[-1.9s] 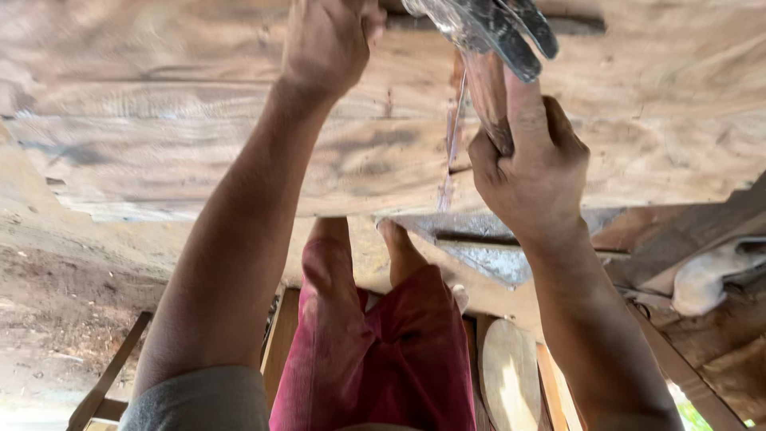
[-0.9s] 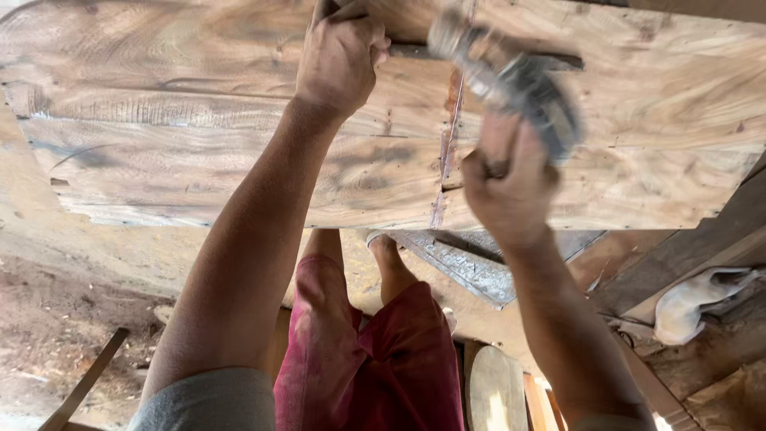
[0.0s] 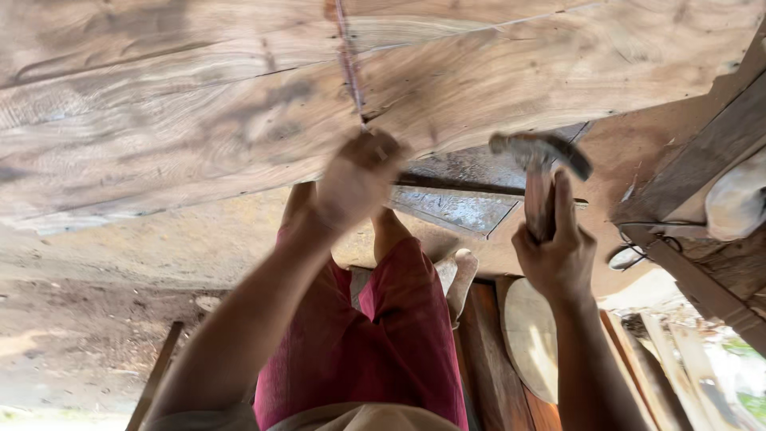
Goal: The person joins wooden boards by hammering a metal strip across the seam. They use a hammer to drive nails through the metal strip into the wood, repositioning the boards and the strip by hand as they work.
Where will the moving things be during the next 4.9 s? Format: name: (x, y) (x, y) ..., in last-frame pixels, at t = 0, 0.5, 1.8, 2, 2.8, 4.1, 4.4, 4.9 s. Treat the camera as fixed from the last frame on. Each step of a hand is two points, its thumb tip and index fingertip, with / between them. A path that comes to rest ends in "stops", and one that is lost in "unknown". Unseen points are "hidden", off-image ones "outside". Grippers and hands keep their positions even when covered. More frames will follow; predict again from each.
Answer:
claw hammer with wooden handle: (540, 180) (550, 209) outside outside outside outside (553, 119) (503, 218)
left hand: (387, 149)/(400, 146) (476, 161)/(473, 153) outside outside outside outside outside (404, 137)/(328, 79)
right hand: (529, 225)/(566, 177) (540, 252)/(585, 204) outside outside outside (468, 3)/outside (535, 159)/(594, 106) (498, 254)/(529, 215)

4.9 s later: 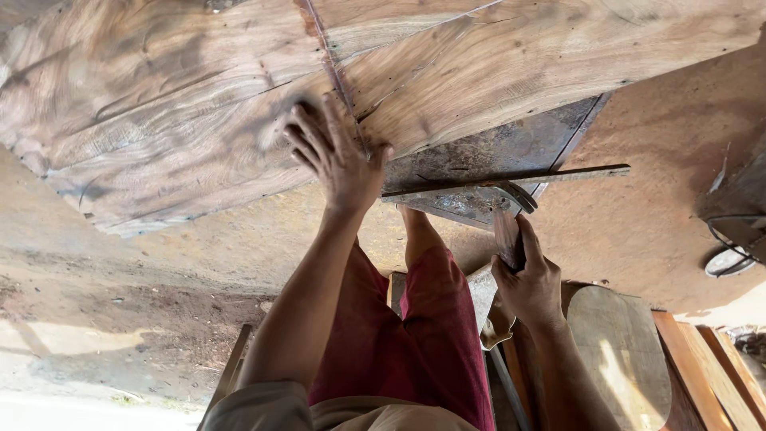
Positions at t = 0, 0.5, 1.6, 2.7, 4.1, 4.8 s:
claw hammer with wooden handle: (506, 221) (533, 231) (478, 190) stops
long thin grey strip: (507, 182) (507, 182) (361, 74) (386, 128) (366, 101) (371, 108)
left hand: (398, 146)/(320, 100) (407, 163)/(394, 122) (269, 155)/(267, 141) (282, 154)/(289, 145) (234, 154)/(226, 146) (245, 150)/(241, 145)
right hand: (497, 257)/(525, 216) (521, 261)/(545, 226) (664, 69)/(700, 74) (455, 102)/(448, 100) (446, 77)/(437, 82) (471, 93)/(456, 89)

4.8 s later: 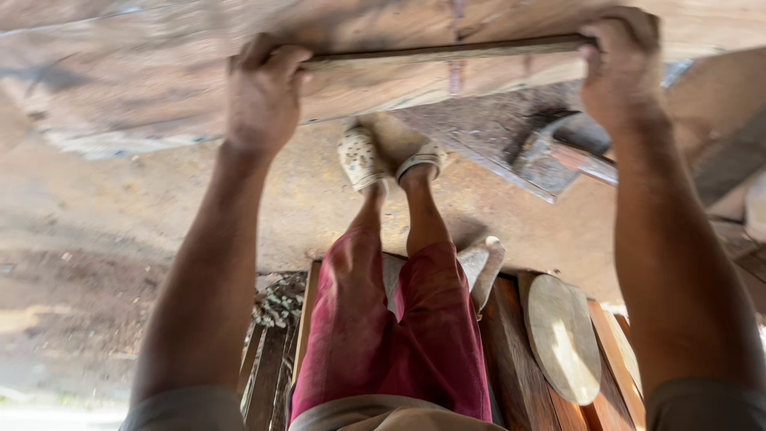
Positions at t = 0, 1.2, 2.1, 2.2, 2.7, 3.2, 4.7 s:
claw hammer with wooden handle: (571, 156) (500, 157) (360, 71) (362, 87) (352, 85) (534, 239) (517, 84)
long thin grey strip: (443, 53) (448, 46) (425, 31) (430, 47) (421, 36) (448, 63) (412, 44)
left hand: (312, 64)/(311, 55) (310, 67)/(306, 53) (303, 60)/(301, 62) (300, 57)/(302, 63) (304, 70)/(302, 67) (382, 77)/(392, 76) (369, 32)/(371, 40)
right hand: (600, 53)/(591, 43) (477, 184)/(500, 143) (386, 110)/(378, 61) (394, 117)/(385, 68) (378, 128)/(367, 76) (515, 255)/(542, 218) (501, 115)/(530, 68)

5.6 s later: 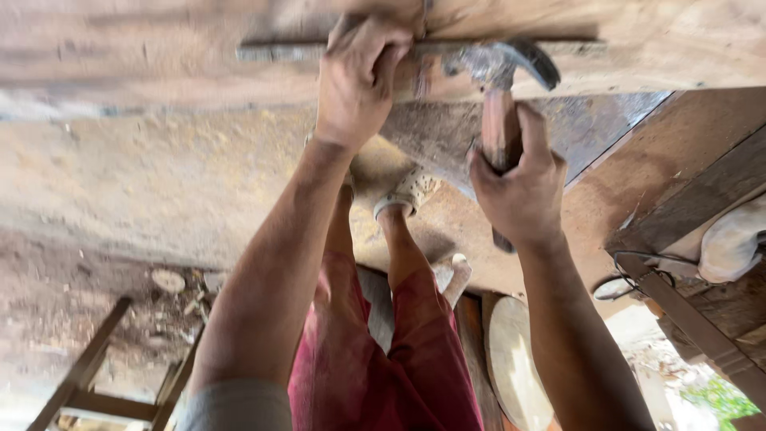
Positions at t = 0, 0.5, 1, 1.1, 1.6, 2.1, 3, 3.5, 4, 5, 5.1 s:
claw hammer with wooden handle: (500, 108) (496, 90) (473, 107) (461, 79) (507, 79) (487, 131) (440, 83) (611, 222) (571, 229) (557, 160) (556, 143)
long thin grey strip: (421, 48) (427, 43) (428, 50) (420, 47) (424, 44) (429, 50) (425, 37) (428, 36) (429, 19) stops
left hand: (403, 30)/(405, 36) (406, 31)/(407, 24) (399, 39)/(405, 25) (401, 46)/(402, 19) (378, 43)/(374, 39) (377, 44)/(380, 41) (369, 33)/(383, 30) (370, 46)/(374, 36) (471, 145)/(472, 144) (456, 2)/(462, 12) outside/(459, 6)
right hand: (484, 142)/(520, 100) (474, 132)/(516, 81) (468, 137)/(491, 94) (467, 138)/(493, 85) (495, 133)/(539, 79) (460, 140)/(472, 109) (444, 134)/(471, 76) (568, 241)/(624, 203) (541, 252)/(596, 220) (530, 191)/(585, 145) (529, 180)/(586, 131)

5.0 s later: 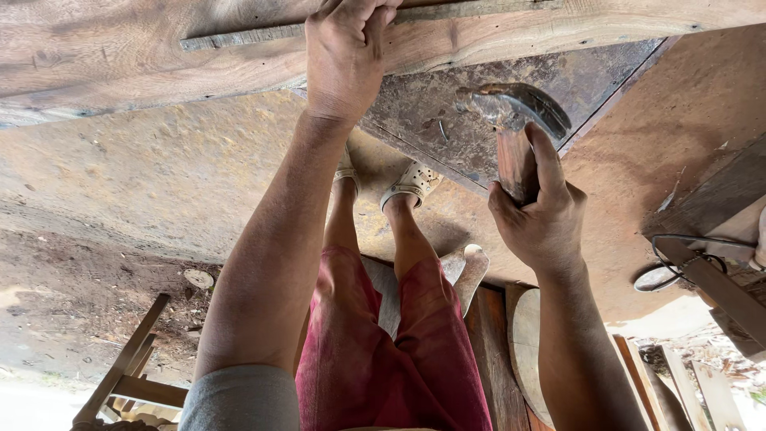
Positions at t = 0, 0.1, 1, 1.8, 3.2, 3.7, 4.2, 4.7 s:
claw hammer with wooden handle: (515, 144) (510, 126) (443, 51) (481, 33) (443, 58) (470, 34) (434, 30) (566, 209)
long thin grey strip: (389, 14) (389, 14) (389, 14) (389, 14) (345, 20) (349, 24) (334, 1) (382, 28)
left hand: outside/(394, 6) outside/(390, 2) (382, 14)/outside (376, 11)/outside (334, 35)/(343, 29) (336, 27)/(342, 15) (335, 18)/(342, 20) (447, 146)/(441, 142)
right hand: (495, 178)/(536, 124) (491, 167)/(534, 110) (457, 100)/(477, 34) (476, 97)/(487, 28) (467, 88)/(468, 26) (465, 85)/outside (447, 100)/(474, 9) (546, 237)/(596, 187)

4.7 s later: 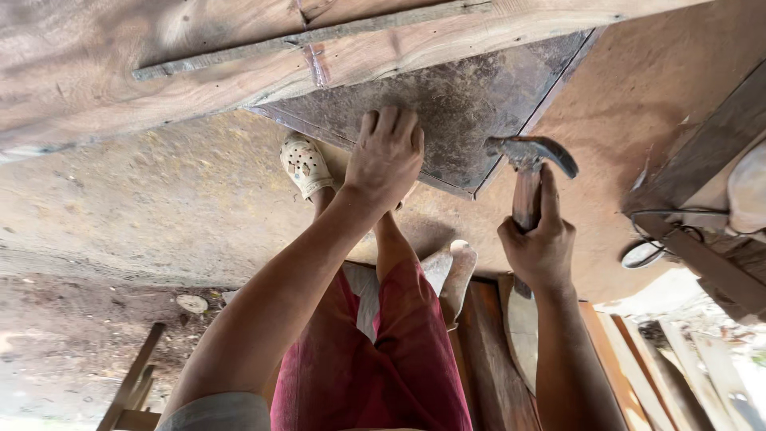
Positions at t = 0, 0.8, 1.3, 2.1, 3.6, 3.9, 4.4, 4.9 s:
claw hammer with wooden handle: (528, 189) (521, 144) (522, 74) (541, 71) (493, 57) (492, 64) (515, 140) (495, 170)
long thin grey strip: (315, 36) (315, 36) (315, 36) (315, 36) (305, 66) (305, 55) (295, 57) (364, 69)
left hand: (411, 143)/(406, 141) (423, 19)/(427, 17) (416, 17)/(414, 8) (411, 22)/(413, 5) (384, 61)/(393, 61) (390, 57)/(392, 52) (379, 49)/(380, 57) (426, 37)/(439, 23)
right hand: (515, 219)/(550, 164) (506, 185)/(548, 124) (503, 128)/(552, 66) (523, 106)/(581, 44) (505, 107)/(513, 84) (500, 90)/(502, 58) (511, 122)/(543, 94) (461, 195)/(522, 172)

